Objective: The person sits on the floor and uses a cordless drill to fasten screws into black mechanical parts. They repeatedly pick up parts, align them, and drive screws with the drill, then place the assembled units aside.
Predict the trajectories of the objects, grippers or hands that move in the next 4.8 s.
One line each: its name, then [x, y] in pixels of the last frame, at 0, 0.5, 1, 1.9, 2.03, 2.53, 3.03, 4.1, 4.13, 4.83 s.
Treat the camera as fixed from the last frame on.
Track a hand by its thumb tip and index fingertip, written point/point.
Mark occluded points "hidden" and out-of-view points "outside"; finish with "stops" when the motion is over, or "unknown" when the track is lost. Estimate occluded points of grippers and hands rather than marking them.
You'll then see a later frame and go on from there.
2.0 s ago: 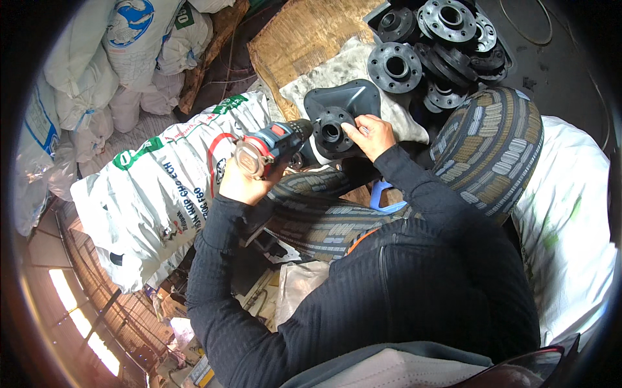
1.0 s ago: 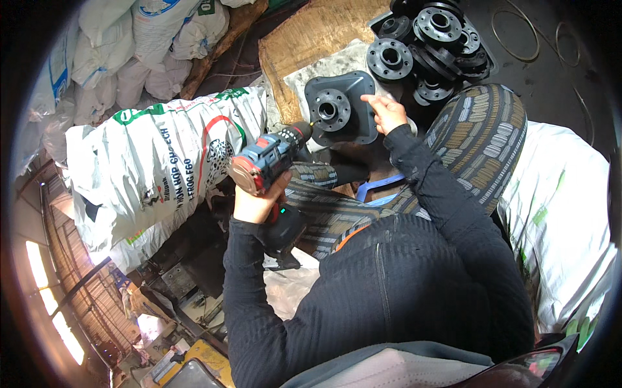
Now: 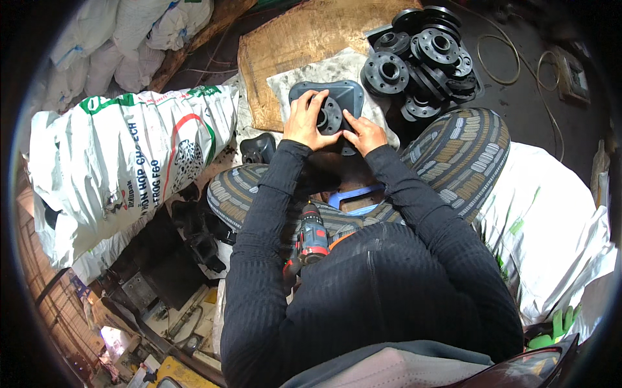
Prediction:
blue and red cordless drill: [311, 238] [311, 238] [311, 238] [268, 206] [267, 200] [264, 197] [263, 202] [286, 154] [285, 155] [306, 152]
left hand: [337, 134]/[327, 93] [338, 131]/[327, 92] [338, 139]/[322, 90] [285, 229]/[284, 218] [287, 223]/[282, 210] [282, 221]/[276, 204] [278, 231]/[271, 220] [297, 183]/[281, 157] [296, 182]/[282, 157] [296, 178]/[300, 139]
right hand: [344, 136]/[344, 112] [346, 132]/[345, 111] [344, 131]/[344, 108] [341, 141]/[330, 135] [341, 143]/[330, 141] [339, 151]/[322, 147] [338, 172]/[318, 168] [329, 123]/[331, 127] stops

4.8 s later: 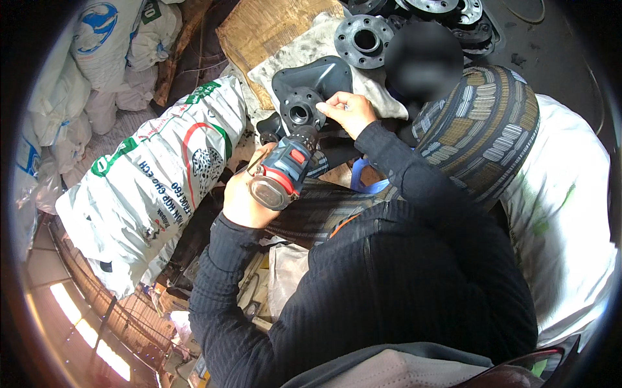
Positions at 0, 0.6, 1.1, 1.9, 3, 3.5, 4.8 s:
blue and red cordless drill: [285, 167] [278, 164] [274, 161] [284, 205] [277, 210] [253, 174] [259, 182]
handful of silver screws: hidden hidden hidden [336, 128] [328, 138] hidden [357, 101]
left hand: [286, 188]/[279, 151] [279, 188]/[277, 158] [284, 185]/[276, 165] [303, 224]/[286, 201] [288, 223]/[272, 200] [267, 192]/[253, 174] [283, 204]/[270, 184]
right hand: [318, 109]/[327, 112] [317, 107]/[325, 114] [320, 100]/[324, 105] [330, 110]/[306, 106] [317, 125]/[305, 117] [326, 97]/[326, 94] [352, 80]/[334, 80]

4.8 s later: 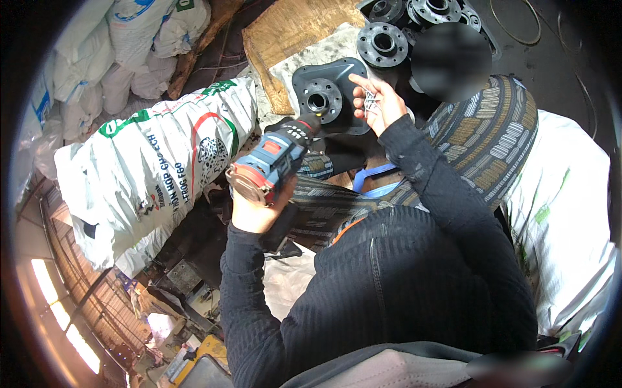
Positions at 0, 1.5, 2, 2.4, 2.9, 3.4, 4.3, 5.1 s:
blue and red cordless drill: [272, 160] [284, 178] [288, 173] [287, 165] [283, 112] [290, 108] [318, 218] [323, 232]
black horn with fitted flange: [326, 96] [326, 96] [326, 96] [326, 96] [330, 97] [330, 89] [323, 104] [310, 83]
handful of silver screws: [370, 101] [353, 121] [351, 120] [360, 115] [359, 112] [359, 108] hidden hidden
left hand: [293, 185]/[282, 164] [303, 194]/[297, 179] [305, 196]/[295, 171] [293, 189]/[284, 162] [284, 140]/[280, 116] [281, 137]/[280, 111] [313, 235]/[306, 198] [283, 93]/[282, 91]
right hand: [368, 81]/[351, 80] [346, 105]/[334, 96] [344, 105]/[334, 97] [356, 97]/[345, 95] [339, 99]/[342, 97] [337, 108]/[340, 105] [360, 85]/[363, 76] [393, 36]/[398, 30]

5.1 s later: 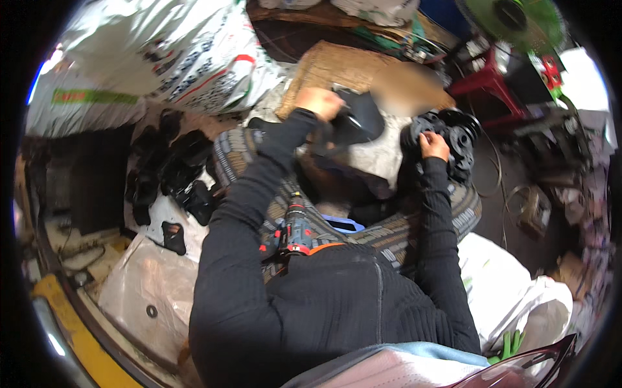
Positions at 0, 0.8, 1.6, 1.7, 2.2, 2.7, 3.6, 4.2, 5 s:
black horn with fitted flange: [356, 116] [297, 122] stops
black square plastic horn: hidden outside [165, 3] [349, 70] [351, 139] [374, 134] [374, 134] [367, 137] [364, 134]
round black perforated flange: [422, 131] [422, 131] [422, 131] [422, 131] [375, 131] [378, 131] [378, 130] [368, 132] [359, 129]
right hand: [421, 135]/[425, 134] [430, 130]/[434, 130] [445, 139]/[446, 136] [443, 137]/[444, 135] [376, 142]/[379, 138] [386, 138]/[380, 130] [375, 148]/[367, 146] [381, 140]/[376, 145] [380, 125]/[374, 130]

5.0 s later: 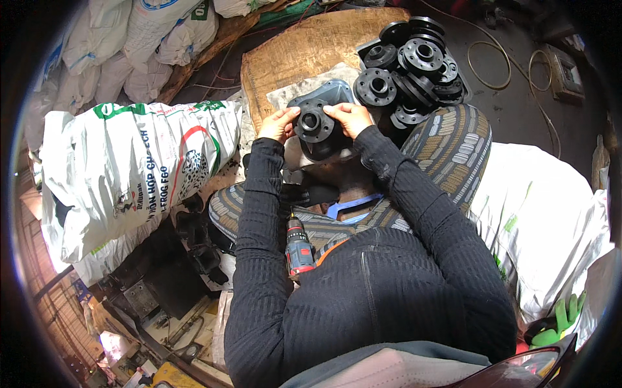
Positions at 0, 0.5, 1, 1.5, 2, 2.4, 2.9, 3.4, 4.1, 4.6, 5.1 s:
blue and red cordless drill: [298, 249] [298, 249] [298, 249] [298, 249] [298, 249] [298, 249] [265, 222] [254, 135] [263, 125] [269, 118] [269, 113]
round black perforated flange: [313, 122] [310, 120] [313, 121] [318, 118] stops
left hand: [296, 110]/[296, 109] [294, 109]/[298, 108] [295, 109]/[295, 110] [293, 108]/[300, 110] [301, 109]/[303, 111] [274, 196]/[272, 180] [279, 240]/[264, 223] [266, 159]/[261, 152] [265, 148]/[262, 125] [271, 142]/[266, 129] [278, 136]/[271, 114]
right hand: [326, 107]/[327, 113] [322, 106]/[324, 113] [323, 108]/[325, 111] [324, 106]/[331, 109] [329, 103]/[334, 106] [331, 106]/[339, 109] [328, 108]/[338, 110] [327, 111]/[339, 113] stops

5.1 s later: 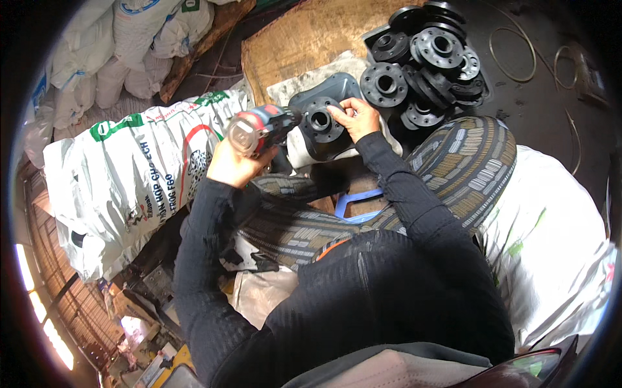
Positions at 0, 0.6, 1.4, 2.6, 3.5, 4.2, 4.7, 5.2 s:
blue and red cordless drill: [260, 128] [288, 203] [265, 204] [256, 185] [273, 150] [272, 176] [300, 196] [275, 206]
handful of silver screws: hidden [363, 152] [356, 160] hidden hidden [370, 125] [361, 157] [360, 161]
left hand: [274, 149]/[264, 124] [303, 224]/[294, 201] [282, 221]/[276, 208] [269, 205]/[259, 178] [274, 176]/[271, 159] [286, 194]/[279, 171] [310, 216]/[303, 190] [291, 226]/[277, 196]
right hand: [328, 110]/[339, 109] [368, 128]/[339, 126] [341, 144]/[334, 136] [359, 119]/[352, 124] [341, 120]/[341, 121] [366, 102]/[350, 107] [373, 114]/[331, 133] [345, 143]/[334, 141]

